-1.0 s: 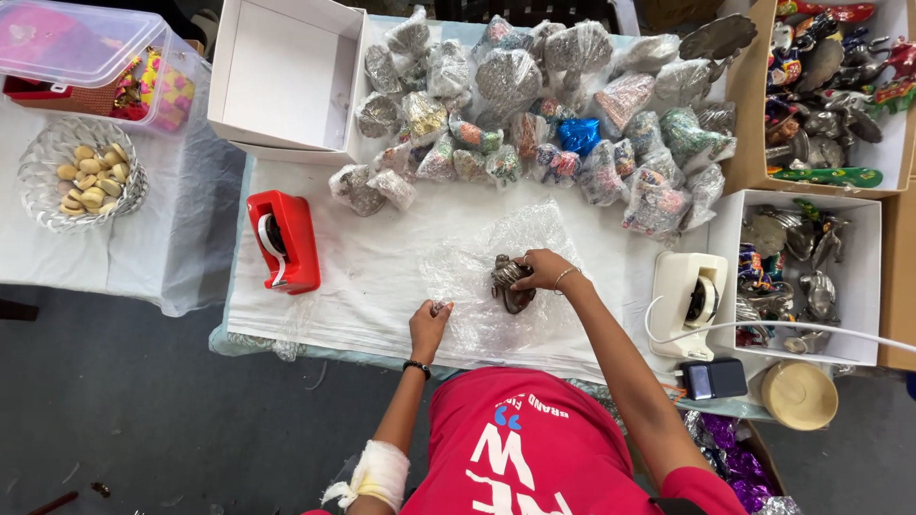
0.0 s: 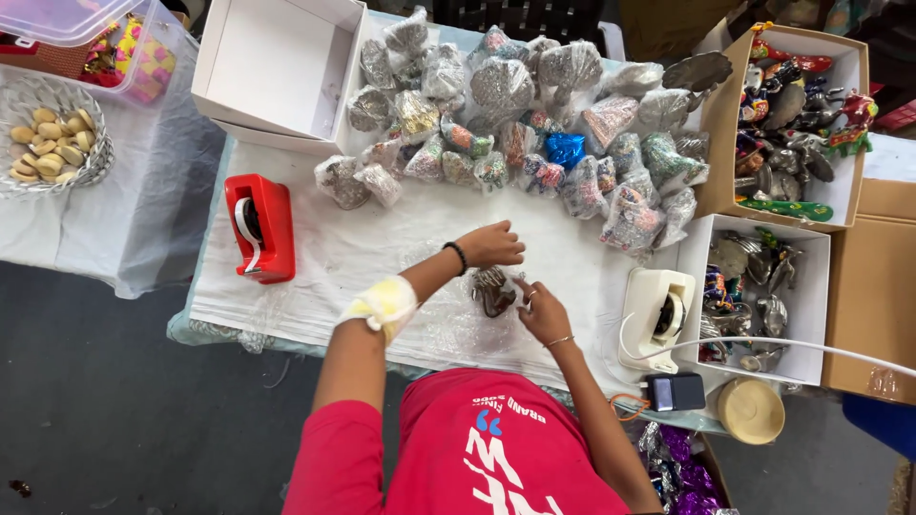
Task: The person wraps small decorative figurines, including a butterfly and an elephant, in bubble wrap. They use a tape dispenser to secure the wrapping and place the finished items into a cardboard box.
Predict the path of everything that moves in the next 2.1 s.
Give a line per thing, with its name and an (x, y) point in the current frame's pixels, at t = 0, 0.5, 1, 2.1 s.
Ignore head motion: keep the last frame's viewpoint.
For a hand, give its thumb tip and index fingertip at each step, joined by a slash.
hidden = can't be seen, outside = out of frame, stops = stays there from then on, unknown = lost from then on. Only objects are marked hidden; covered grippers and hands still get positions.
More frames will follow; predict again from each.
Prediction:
dark metallic figurine: (492, 292) (492, 292) (498, 291) (654, 323)
clear bubble wrap sheet: (484, 289) (486, 287) (485, 282) (497, 261)
left hand: (509, 257)/(509, 258) (459, 280)/(470, 264) (449, 293)/(436, 296) (578, 278)/(559, 250)
right hand: (518, 310)/(513, 278) (561, 292)/(574, 275) (492, 288)/(520, 260) (658, 309)/(629, 293)

